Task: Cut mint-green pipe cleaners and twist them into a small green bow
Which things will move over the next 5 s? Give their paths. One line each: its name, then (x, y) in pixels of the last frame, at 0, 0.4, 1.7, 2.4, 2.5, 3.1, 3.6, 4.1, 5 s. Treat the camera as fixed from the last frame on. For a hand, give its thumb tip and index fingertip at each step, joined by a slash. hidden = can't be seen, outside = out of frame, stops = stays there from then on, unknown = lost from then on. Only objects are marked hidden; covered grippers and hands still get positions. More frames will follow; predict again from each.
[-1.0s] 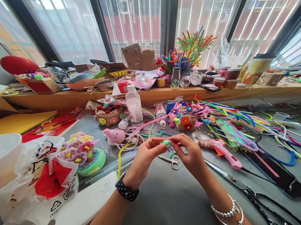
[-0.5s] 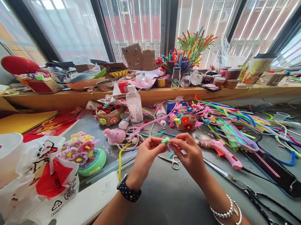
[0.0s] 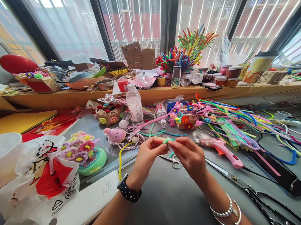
small mint-green pipe cleaner bow: (167, 141) (167, 141) (169, 140) (168, 143) (169, 143) (169, 150) (170, 146) (171, 140) (173, 144)
left hand: (169, 145)/(166, 144) (169, 145)/(167, 144) (168, 144)/(167, 142) (166, 141)/(163, 140) (166, 141)/(164, 141) (170, 148)/(171, 148) (169, 146)/(171, 143) (170, 143)/(169, 143) (174, 147)/(174, 145)
right hand: (173, 147)/(168, 143) (173, 145)/(168, 142) (169, 142)/(172, 145) (169, 145)/(170, 147) (169, 146)/(170, 146) (171, 151)/(174, 152) (172, 146)/(168, 146) (172, 143)/(168, 141) (176, 139)/(177, 149)

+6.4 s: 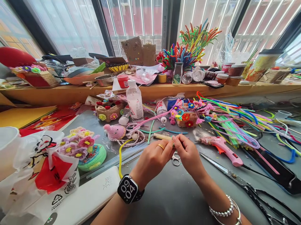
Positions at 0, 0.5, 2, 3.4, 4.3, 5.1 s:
left hand: (173, 151)/(177, 145) (174, 140)/(172, 142) (173, 144)/(175, 145) (175, 142)/(174, 154) (172, 140)/(175, 141) (175, 147)/(170, 150)
right hand: (174, 137)/(175, 147) (175, 139)/(176, 148) (177, 137)/(177, 148) (178, 140)/(179, 151) (173, 139)/(169, 139) (174, 140)/(177, 146)

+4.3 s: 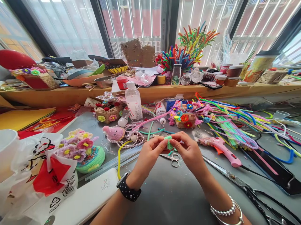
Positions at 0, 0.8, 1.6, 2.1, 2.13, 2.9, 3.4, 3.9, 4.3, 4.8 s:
small mint-green pipe cleaner bow: (169, 142) (170, 145) (170, 147) (170, 148) (170, 148) (173, 140) (171, 142) (168, 140) (164, 137) (164, 137)
left hand: (170, 141)/(173, 142) (173, 149)/(169, 152) (172, 147)/(168, 150) (168, 148)/(168, 150) (168, 148)/(168, 150) (174, 149)/(174, 149) (173, 143)/(174, 142) (171, 144)/(172, 142) (168, 142)/(167, 143) (167, 141)/(167, 143)
right hand: (171, 140)/(167, 140) (172, 141)/(175, 147) (171, 141)/(174, 148) (170, 140)/(173, 147) (170, 140)/(172, 147) (177, 136)/(178, 143) (173, 138)/(171, 142) (171, 140)/(171, 142) (167, 143)/(168, 143) (170, 144)/(169, 147)

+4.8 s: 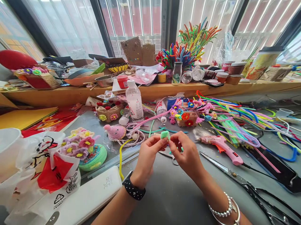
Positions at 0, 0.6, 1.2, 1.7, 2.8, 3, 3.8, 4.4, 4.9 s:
small mint-green pipe cleaner bow: (165, 135) (164, 136) (171, 143) (172, 139) (173, 142) (174, 143) (174, 143) (171, 141) (172, 145)
left hand: (168, 139)/(168, 141) (167, 140)/(167, 141) (173, 145)/(174, 149) (175, 143)/(177, 149) (173, 149)/(175, 151) (172, 148)/(173, 150) (172, 147)/(176, 151) (171, 144)/(173, 146) (171, 145)/(173, 147)
right hand: (171, 142)/(170, 145) (168, 142)/(168, 148) (174, 139)/(176, 149) (175, 137)/(177, 148) (174, 137)/(177, 146) (174, 137)/(177, 146) (173, 139)/(176, 148) (173, 138)/(171, 138) (174, 142)/(172, 146)

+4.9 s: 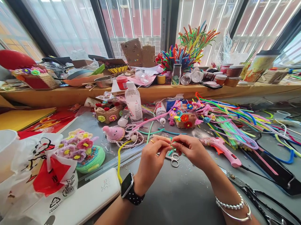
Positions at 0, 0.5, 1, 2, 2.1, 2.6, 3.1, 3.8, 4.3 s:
small mint-green pipe cleaner bow: (171, 147) (172, 145) (172, 145) (172, 144) (172, 145) (171, 144) (172, 143) stops
left hand: (170, 147)/(172, 149) (173, 147)/(171, 148) (172, 145)/(169, 149) (171, 143)/(170, 145) (171, 144)/(170, 147) (168, 143)/(169, 142) stops
right hand: (173, 144)/(171, 148) (172, 142)/(171, 145) (173, 140)/(172, 144) (173, 138)/(173, 143) (173, 139)/(172, 144) (173, 138)/(172, 143) (173, 138)/(172, 142) (175, 135)/(171, 140) (173, 139)/(171, 140)

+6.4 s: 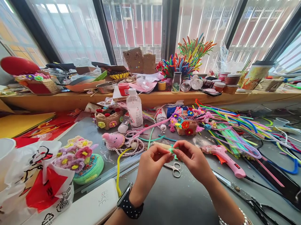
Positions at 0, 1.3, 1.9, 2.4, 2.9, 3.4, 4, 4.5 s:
small mint-green pipe cleaner bow: (172, 151) (176, 149) (172, 150) (174, 152) (175, 158) (176, 157) (174, 152) (174, 151)
left hand: (173, 154)/(169, 156) (173, 154)/(170, 149) (169, 154)/(176, 147) (175, 158)/(176, 162) (176, 159)/(174, 166) (177, 155)/(175, 162) (170, 151)/(171, 149) (171, 157)/(170, 148)
right hand: (174, 150)/(173, 150) (173, 152)/(172, 156) (173, 148)/(170, 159) (173, 150)/(180, 162) (174, 152)/(180, 165) (178, 149)/(177, 161) (177, 145)/(178, 158) (177, 146)/(177, 158)

